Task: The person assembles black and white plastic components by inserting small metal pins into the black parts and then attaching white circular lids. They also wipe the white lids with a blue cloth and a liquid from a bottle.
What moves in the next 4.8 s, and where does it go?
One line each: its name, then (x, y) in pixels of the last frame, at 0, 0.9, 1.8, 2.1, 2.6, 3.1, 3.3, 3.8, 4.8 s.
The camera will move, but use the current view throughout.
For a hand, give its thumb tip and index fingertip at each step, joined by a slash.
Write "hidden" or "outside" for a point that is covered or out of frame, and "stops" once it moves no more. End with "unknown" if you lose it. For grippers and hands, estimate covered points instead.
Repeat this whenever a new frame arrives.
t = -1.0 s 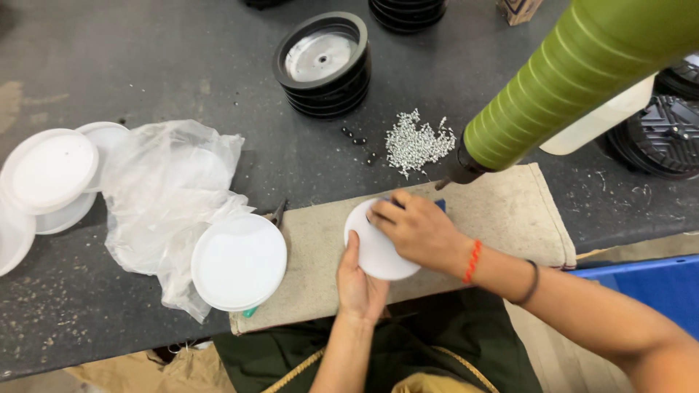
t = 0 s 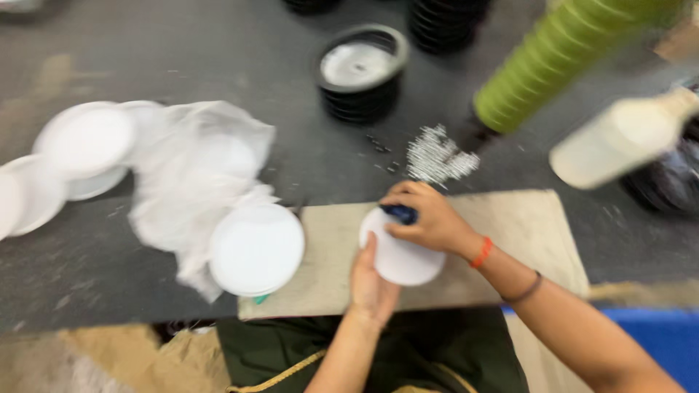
white circular lid: (402, 246) (397, 242) (384, 245) (384, 245) (384, 245) (384, 248) stops
blue patterned cloth: (401, 214) (412, 235) (395, 235) (394, 236) (395, 237) (395, 239) (394, 238) (393, 238) (390, 244)
left hand: (370, 234)/(393, 219) (399, 235)/(390, 212) (379, 242)/(373, 219) (377, 242)/(371, 220) (378, 242)/(373, 221) (378, 242)/(373, 222) stops
right hand: (394, 229)/(389, 206) (429, 251)/(404, 198) (490, 173)/(520, 143) (481, 174)/(515, 143) (482, 173)/(520, 138) (482, 175)/(515, 141) (494, 166)/(506, 148) (521, 136)/(515, 122) (516, 144)/(516, 134)

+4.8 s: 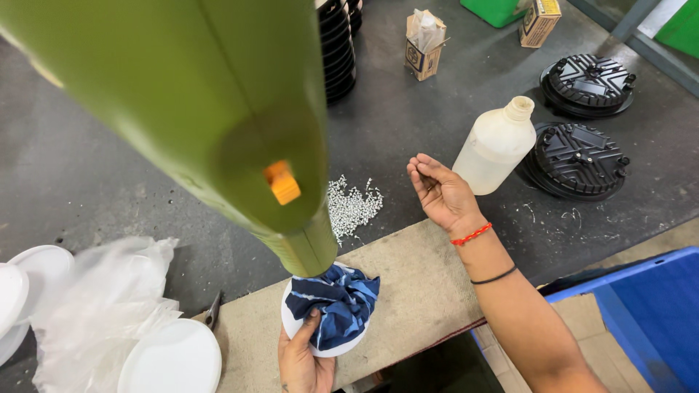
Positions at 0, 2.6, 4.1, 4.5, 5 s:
blue patterned cloth: (333, 303) (330, 296) (524, 159) (511, 111) (500, 113)
translucent white plastic bottle: (495, 148) (495, 148) (495, 148) (487, 153) (481, 153)
left hand: (315, 312)/(307, 289) (315, 305)/(307, 284) (269, 312)/(298, 285) stops
right hand: (423, 166)/(421, 158) outside (531, 173)/(531, 145) (489, 116)/(503, 101) (474, 102)/(501, 100)

